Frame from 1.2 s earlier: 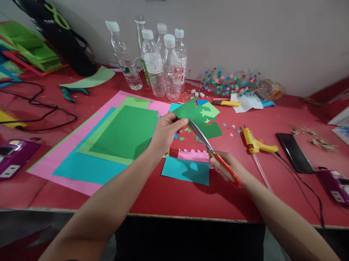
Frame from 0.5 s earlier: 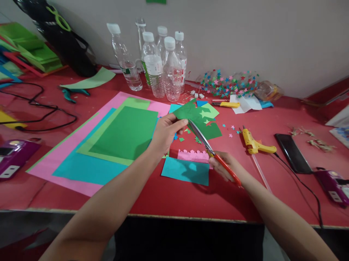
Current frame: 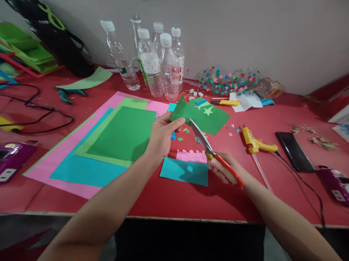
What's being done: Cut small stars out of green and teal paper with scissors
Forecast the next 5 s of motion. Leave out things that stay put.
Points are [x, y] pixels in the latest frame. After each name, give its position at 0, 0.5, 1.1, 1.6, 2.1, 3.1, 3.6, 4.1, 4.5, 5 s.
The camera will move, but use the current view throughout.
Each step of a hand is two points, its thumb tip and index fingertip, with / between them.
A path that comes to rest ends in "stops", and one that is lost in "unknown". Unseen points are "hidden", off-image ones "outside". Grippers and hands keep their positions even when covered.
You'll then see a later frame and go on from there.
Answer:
green paper with star cutouts: [202, 117] [203, 108] [204, 110] [204, 119] [191, 122] [190, 123] stops
left hand: [185, 120]/[181, 123] [190, 122]/[189, 116] [191, 123]/[190, 119] [186, 119]/[184, 118] [184, 118]/[182, 121] [184, 120]/[178, 123] [184, 121]/[179, 125] [184, 120]/[181, 123] stops

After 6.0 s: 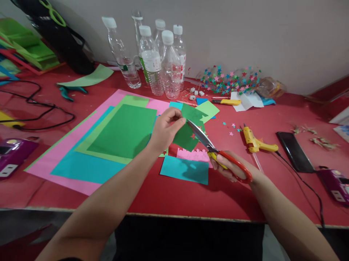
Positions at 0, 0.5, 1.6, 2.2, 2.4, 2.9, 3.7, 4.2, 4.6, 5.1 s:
green paper with star cutouts: [190, 127] [192, 126] [194, 126] [198, 127] [198, 127] [202, 126] [203, 126] [201, 126] [202, 129] [203, 131]
left hand: [185, 120]/[181, 124] [188, 121]/[186, 124] [188, 122]/[182, 126] [191, 123]/[185, 129] [192, 124]/[186, 130] [191, 124]/[187, 130] [191, 124]/[188, 129] [191, 122]/[187, 127] [193, 125]/[193, 125] [196, 128]/[194, 130]
right hand: [213, 156]/[215, 169] [210, 154]/[211, 166] [210, 156]/[212, 168] [209, 159]/[214, 168] [208, 158]/[214, 167] [205, 157]/[209, 168] [204, 157]/[210, 167] [206, 159]/[213, 167] [205, 158]/[213, 167] [205, 156]/[214, 166]

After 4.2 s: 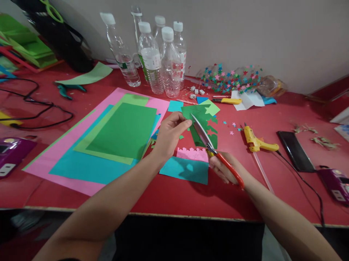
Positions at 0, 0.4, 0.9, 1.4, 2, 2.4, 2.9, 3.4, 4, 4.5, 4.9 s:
scissors with red and yellow handles: [211, 149] [211, 148] [211, 148] [210, 147] [234, 130] [218, 139] [229, 136] [213, 146] stops
green paper with star cutouts: [201, 125] [202, 128] [203, 130] [203, 131] [193, 178] stops
small green paper scrap: hidden hidden hidden hidden [200, 137] [211, 155] [214, 143] [187, 111] [199, 121] stops
left hand: [191, 121]/[187, 126] [194, 124]/[193, 124] [196, 127]/[194, 129] [197, 128]/[195, 130] [199, 143]/[194, 145] [208, 160]/[202, 160] [209, 144]/[205, 145] [179, 117]/[177, 118] [190, 123]/[189, 125] stops
right hand: [206, 159]/[213, 167] [205, 157]/[213, 166] [205, 155]/[214, 166] [206, 154]/[211, 166] [231, 133]/[225, 147] [211, 153]/[217, 156] [218, 144]/[222, 156] [209, 158]/[215, 162] [211, 161]/[219, 167] [210, 157]/[214, 166] [210, 157]/[214, 166]

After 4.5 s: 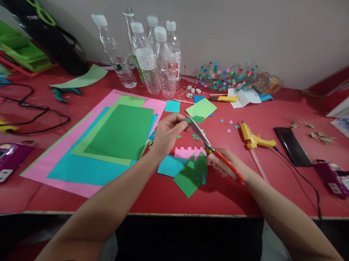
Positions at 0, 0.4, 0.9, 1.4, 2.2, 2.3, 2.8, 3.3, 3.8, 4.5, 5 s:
scissors with red and yellow handles: [209, 147] [209, 146] [209, 147] [209, 147] [208, 146] [208, 146] [207, 147] [209, 148] [221, 132] [217, 137] [206, 142]
small green paper scrap: [196, 120] [196, 120] [196, 121] [195, 121] [195, 114] [194, 113] [193, 112] [192, 112] hidden hidden hidden
left hand: [187, 123]/[186, 125] [187, 123]/[187, 125] [187, 122]/[186, 125] [186, 122]/[186, 126] [187, 122]/[186, 124] [188, 123]/[186, 125] [189, 123]/[186, 126] [188, 123]/[186, 126] [194, 133]/[191, 137] [193, 141]/[192, 140] [199, 166]/[199, 147]
right hand: [207, 155]/[212, 164] [206, 156]/[212, 165] [205, 156]/[212, 164] [204, 157]/[212, 164] [207, 154]/[213, 163] [207, 155]/[212, 164] [203, 155]/[209, 164] [203, 156]/[213, 164] [217, 138]/[217, 151] [210, 144]/[219, 154] [207, 153]/[214, 153]

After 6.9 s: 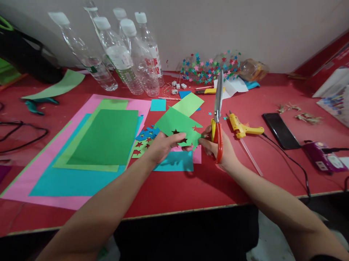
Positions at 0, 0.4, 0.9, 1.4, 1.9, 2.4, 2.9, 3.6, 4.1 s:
scissors with red and yellow handles: [217, 118] [227, 118] [218, 123] [198, 138] [196, 140] stops
green paper with star cutouts: [179, 128] [185, 118] [180, 114] [138, 84] [142, 84] [144, 85] [146, 85] stops
left hand: [187, 135]/[187, 136] [192, 140]/[198, 143] [192, 134]/[185, 142] [165, 114]/[161, 123] [166, 115]/[162, 123] [168, 116]/[165, 123] stops
right hand: [198, 140]/[207, 134] [201, 137]/[211, 134] [199, 139]/[209, 140] [193, 154]/[202, 153] [192, 156]/[203, 156] [193, 152]/[204, 157] stops

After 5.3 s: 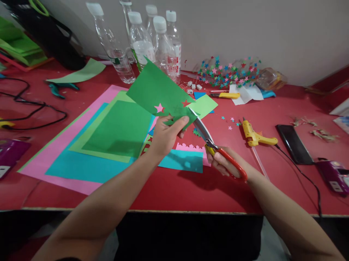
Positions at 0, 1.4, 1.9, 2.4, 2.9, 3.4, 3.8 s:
scissors with red and yellow handles: [210, 144] [209, 143] [198, 141] [209, 121] [223, 116] [213, 138] [211, 147]
green paper with star cutouts: [161, 94] [157, 97] [149, 104] [172, 98] [204, 116] [193, 92] [199, 97]
left hand: [187, 117]/[183, 129] [187, 114]/[184, 128] [175, 116]/[176, 122] [184, 121]/[177, 128] [199, 138]/[192, 138] [181, 117]/[177, 116] [178, 117]/[174, 122]
right hand: [215, 153]/[218, 164] [204, 154]/[214, 161] [190, 148]/[203, 157] [197, 130]/[207, 137] [208, 129]/[217, 143] [208, 153]/[218, 149] [206, 159]/[218, 160]

